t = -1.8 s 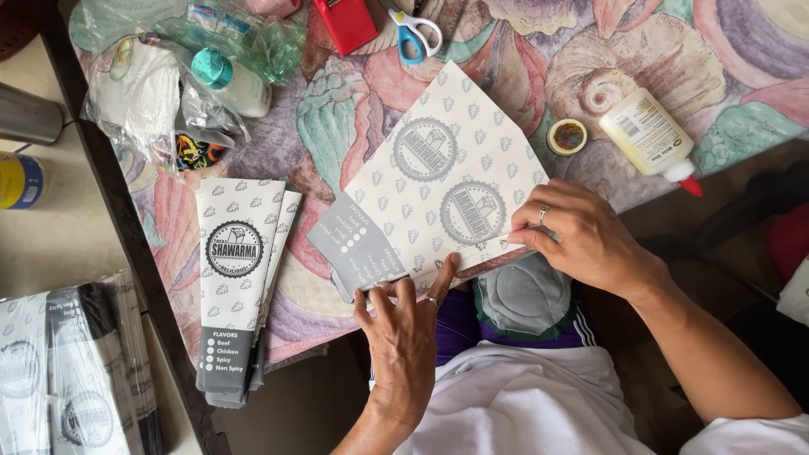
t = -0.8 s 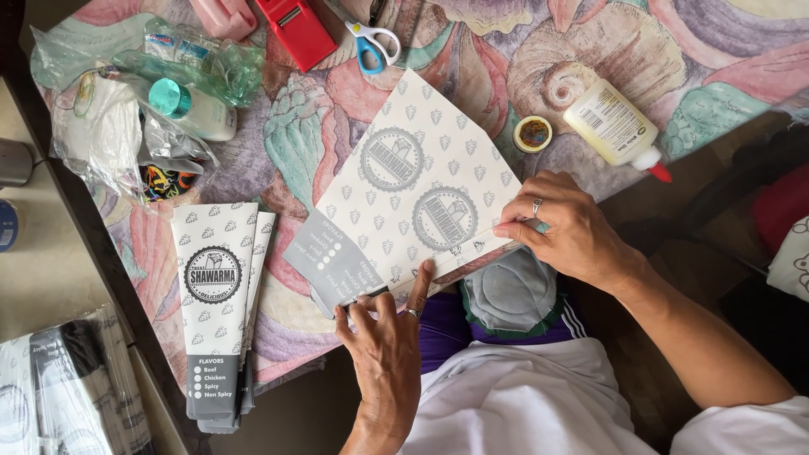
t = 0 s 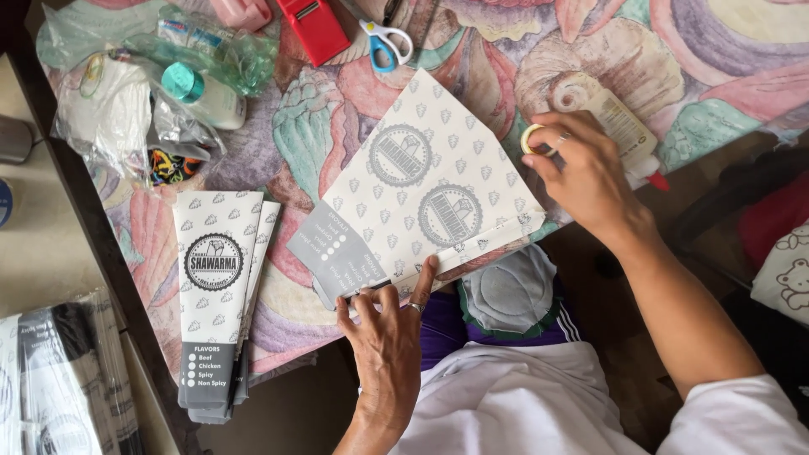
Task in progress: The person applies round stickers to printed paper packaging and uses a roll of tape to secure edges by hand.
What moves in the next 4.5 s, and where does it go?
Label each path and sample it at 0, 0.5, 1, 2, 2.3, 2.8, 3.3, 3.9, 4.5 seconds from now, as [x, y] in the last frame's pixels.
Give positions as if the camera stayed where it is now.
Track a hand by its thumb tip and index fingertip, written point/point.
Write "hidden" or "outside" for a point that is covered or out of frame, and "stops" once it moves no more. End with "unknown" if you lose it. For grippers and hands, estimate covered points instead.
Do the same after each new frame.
small yellowish tape roll: [537, 140] [540, 216] [534, 222] [377, 285] [379, 283] hidden hidden [284, 307] [284, 307]
printed shawarma paper wrapper: [412, 190] [410, 191] [412, 195] [406, 200] [400, 204] stops
left hand: [379, 311]/[432, 260] [378, 308]/[431, 261] [385, 309]/[432, 259] [398, 296]/[393, 274] [399, 301]/[381, 278] [343, 318]/[340, 306] [315, 317]/[311, 303] [349, 299]/[352, 307] [352, 299]/[357, 298]
right hand: [525, 158]/[533, 145] [538, 232]/[537, 217] [531, 234]/[530, 219] [376, 288]/[363, 270] [411, 293]/[401, 278] [416, 279]/[410, 275] [414, 281]/[409, 276] [412, 286]/[409, 275] [406, 276]/[406, 272]

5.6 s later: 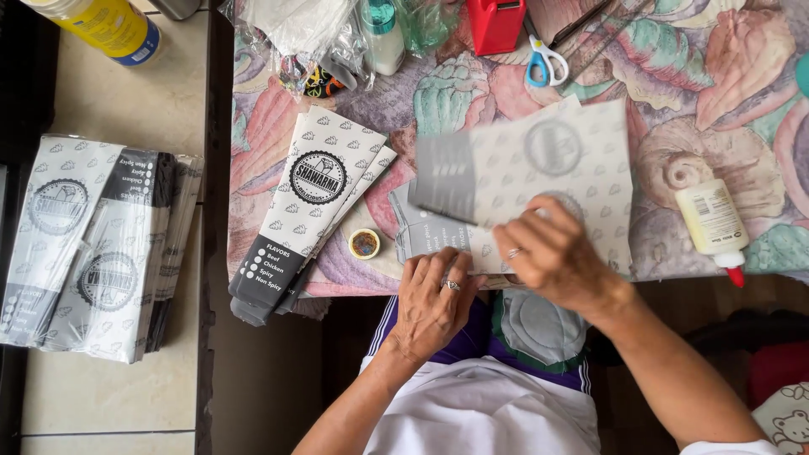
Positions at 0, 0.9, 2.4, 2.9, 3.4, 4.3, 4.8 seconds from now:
printed shawarma paper wrapper: [525, 171] [512, 196] [520, 226] [521, 219] [517, 222] stops
left hand: [484, 275]/[470, 255] [484, 270]/[467, 241] [443, 233]/[444, 239] [448, 235]/[449, 241] [443, 241]/[446, 246] [462, 243]/[476, 240] [471, 269]/[479, 236]
right hand: [498, 228]/[499, 238] [490, 139]/[495, 136] [558, 254]/[555, 254] [587, 251]/[585, 251] [582, 256]/[581, 251] [601, 254]/[591, 253] [583, 269]/[581, 256]

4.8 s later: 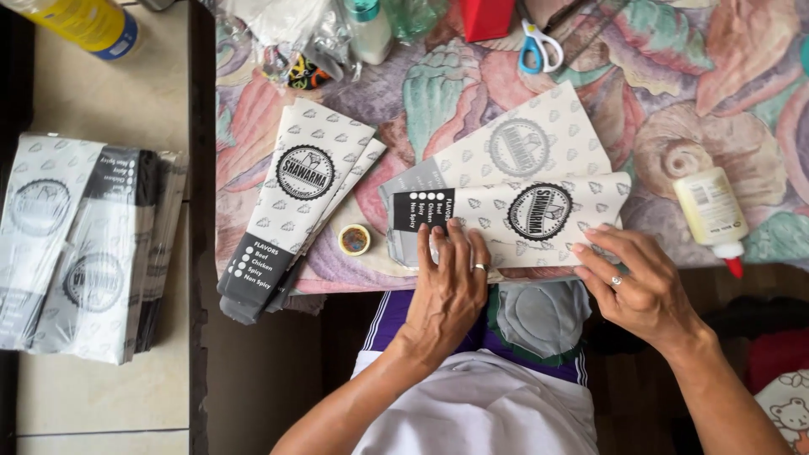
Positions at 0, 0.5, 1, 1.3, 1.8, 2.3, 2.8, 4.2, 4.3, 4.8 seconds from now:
small yellowish tape roll: [355, 239] [355, 239] [366, 224] [374, 214] [386, 197] [583, 167] hidden hidden [594, 166] [640, 179]
left hand: [464, 264]/[472, 230] [495, 282]/[485, 256] [498, 281]/[486, 269] [485, 277]/[504, 247] [488, 276]/[502, 249] [468, 272]/[511, 235] [493, 280]/[508, 239] [494, 282]/[511, 238] [498, 284]/[514, 236] [476, 249]/[517, 228]
right hand: [579, 262]/[577, 249] [436, 241]/[436, 234] [423, 219]/[406, 210] [459, 215]/[457, 208] [388, 212]/[383, 202] [583, 183]/[581, 175] [459, 199]/[446, 195] [501, 189]/[494, 180] [588, 179]/[588, 165] [638, 181]/[635, 168]

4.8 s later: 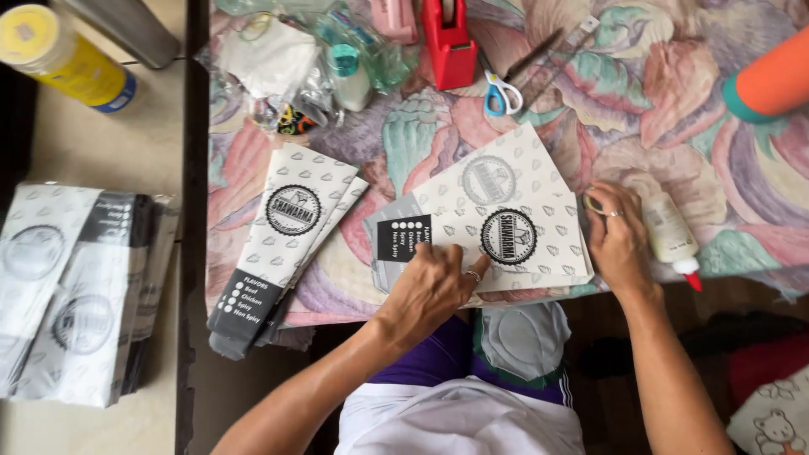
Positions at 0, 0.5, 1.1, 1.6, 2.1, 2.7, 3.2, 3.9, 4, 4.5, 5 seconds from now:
printed shawarma paper wrapper: [483, 240] [360, 199] [285, 228] stops
printed shawarma paper wrapper: [478, 192] [478, 192] [478, 192] [478, 192] [478, 192] [483, 215] stops
left hand: [453, 272]/[489, 251] [326, 239]/[306, 218] [289, 285]/[250, 258] [293, 283]/[254, 255] [392, 287]/[381, 261] [421, 287]/[424, 286] stops
right hand: [592, 205]/[589, 193] [589, 206]/[589, 193] [577, 220]/[584, 205] [509, 286]/[507, 277] [509, 281]/[506, 274] [513, 280]/[505, 277] [512, 279]/[506, 277] stops

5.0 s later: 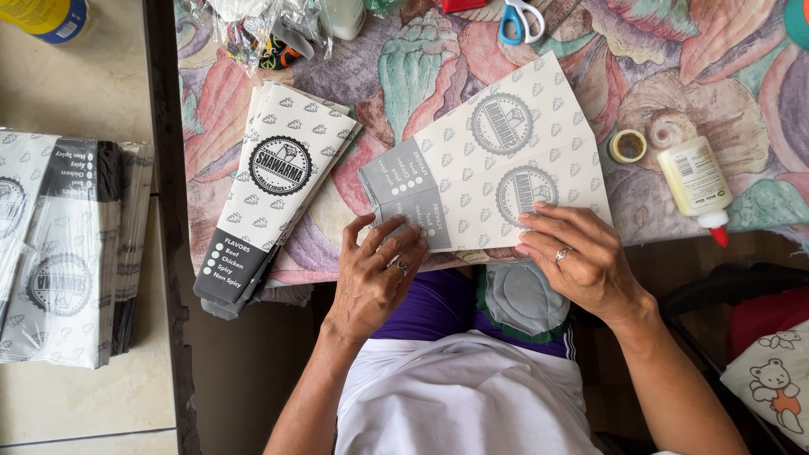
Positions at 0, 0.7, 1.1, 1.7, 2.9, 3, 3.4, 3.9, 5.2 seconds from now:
left hand: [425, 246]/[427, 245] [425, 247]/[424, 242] [428, 247]/[424, 241] [426, 238]/[422, 238] [407, 254]/[398, 246] [406, 250]/[399, 246] [403, 235]/[399, 243] [403, 234]/[397, 241] [425, 275]/[456, 238]
right hand: [517, 239]/[521, 240] [522, 236]/[523, 237] [520, 234]/[525, 235] [518, 232]/[526, 235] [451, 236]/[456, 240] [450, 233]/[458, 237] [449, 228]/[458, 234] [451, 228]/[456, 233] [493, 228]/[497, 232]

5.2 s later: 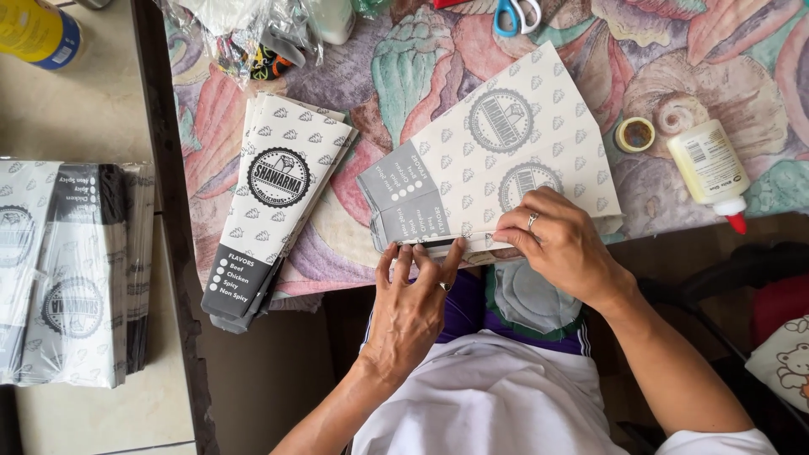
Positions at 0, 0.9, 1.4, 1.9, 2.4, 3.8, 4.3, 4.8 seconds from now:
small yellowish tape roll: [635, 134] [635, 134] [635, 134] [635, 134] [635, 134] [635, 134] [633, 137] [610, 219]
left hand: [429, 279]/[457, 241] [464, 277]/[497, 234] [453, 263]/[507, 234] [427, 268]/[508, 232] [431, 263]/[507, 233] [434, 267]/[500, 233] [428, 269]/[502, 233] [423, 273]/[502, 232]
right hand: [495, 229]/[499, 232] [528, 227]/[539, 229] [527, 229]/[539, 224] [561, 227]/[569, 225] [555, 223]/[563, 219] [603, 218]/[610, 205] [621, 151]/[627, 140] [596, 233]/[603, 214]

